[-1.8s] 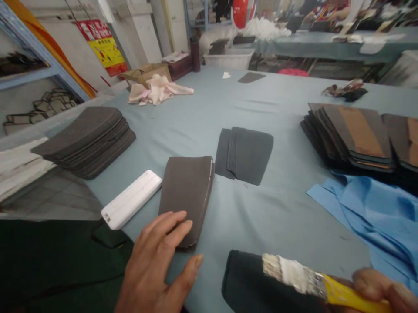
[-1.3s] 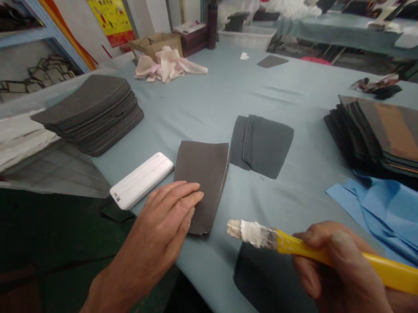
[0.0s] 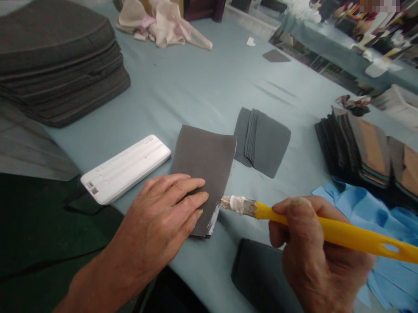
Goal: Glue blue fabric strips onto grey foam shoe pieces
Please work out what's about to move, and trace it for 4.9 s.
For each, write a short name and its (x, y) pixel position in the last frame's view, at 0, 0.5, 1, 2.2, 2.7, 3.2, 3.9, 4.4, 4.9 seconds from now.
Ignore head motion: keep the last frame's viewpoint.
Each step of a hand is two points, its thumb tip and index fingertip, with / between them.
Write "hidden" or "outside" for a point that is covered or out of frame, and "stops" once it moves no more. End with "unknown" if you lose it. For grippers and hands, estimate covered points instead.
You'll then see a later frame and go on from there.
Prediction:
yellow-handled glue brush: (313, 225) (301, 206) (293, 195) (309, 167) (299, 160) (289, 142) (280, 127) (318, 123) (224, 168)
left hand: (196, 204)/(208, 197) (195, 205)/(208, 197) (193, 204)/(208, 197) (188, 210)/(208, 199) (188, 210)/(208, 200) (187, 210)/(208, 198) (189, 209)/(208, 198) (200, 208)/(211, 198) (218, 228)/(220, 201)
right hand: (290, 196)/(276, 223) (275, 175)/(265, 203) (280, 166)/(267, 196) (284, 145)/(272, 167) (280, 139)/(269, 163) (278, 121)/(265, 147) (273, 108)/(260, 131) (299, 88)/(275, 128) (195, 142)/(210, 178)

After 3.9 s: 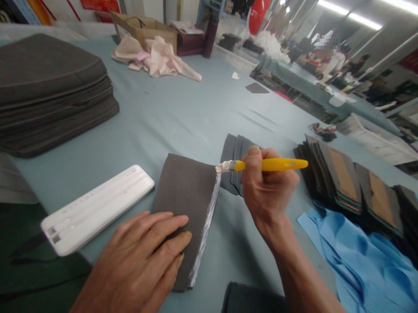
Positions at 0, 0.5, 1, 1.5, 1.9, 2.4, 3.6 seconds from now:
yellow-handled glue brush: (261, 165) (290, 177) (203, 226) (200, 208) (195, 181) (195, 152) (282, 272)
left hand: (170, 255)/(192, 240) (182, 256)/(195, 240) (202, 279)/(205, 243) (198, 275)/(202, 250) (201, 279)/(202, 249) (207, 282)/(207, 247) (201, 192)/(197, 212)
right hand: (253, 148)/(244, 166) (270, 145)/(254, 173) (173, 200)/(191, 229) (175, 186)/(182, 211) (175, 162)/(180, 188) (180, 136)/(183, 158) (272, 226)/(253, 254)

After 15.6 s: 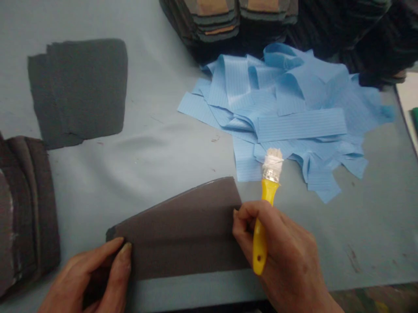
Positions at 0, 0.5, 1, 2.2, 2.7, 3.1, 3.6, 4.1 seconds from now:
yellow-handled glue brush: (266, 209) (271, 204) (252, 203) (255, 206) (234, 228) (231, 206) (247, 217) (230, 201)
brownish-grey foam shoe piece: (186, 237) (183, 235) (180, 242) (175, 251) stops
right hand: (248, 219)/(242, 230) (243, 211)/(246, 220) (234, 217)/(227, 221) (234, 215)/(227, 222) (210, 237)/(198, 240) (219, 217)/(205, 214) (227, 224)/(215, 222) (226, 214)/(205, 212)

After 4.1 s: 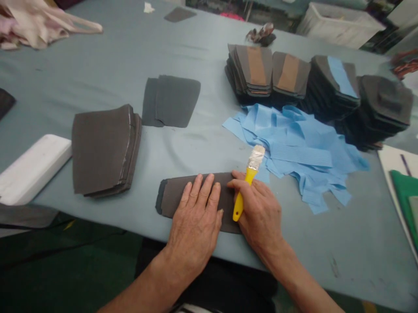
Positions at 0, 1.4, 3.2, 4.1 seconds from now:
yellow-handled glue brush: (247, 183) (252, 184) (228, 201) (195, 194)
left hand: (217, 207)/(220, 184) (221, 214)/(206, 178) (241, 229)/(229, 196) (236, 216)/(242, 194)
right hand: (241, 193)/(227, 187) (242, 197)/(234, 197) (237, 196)/(217, 202) (183, 180)/(184, 198)

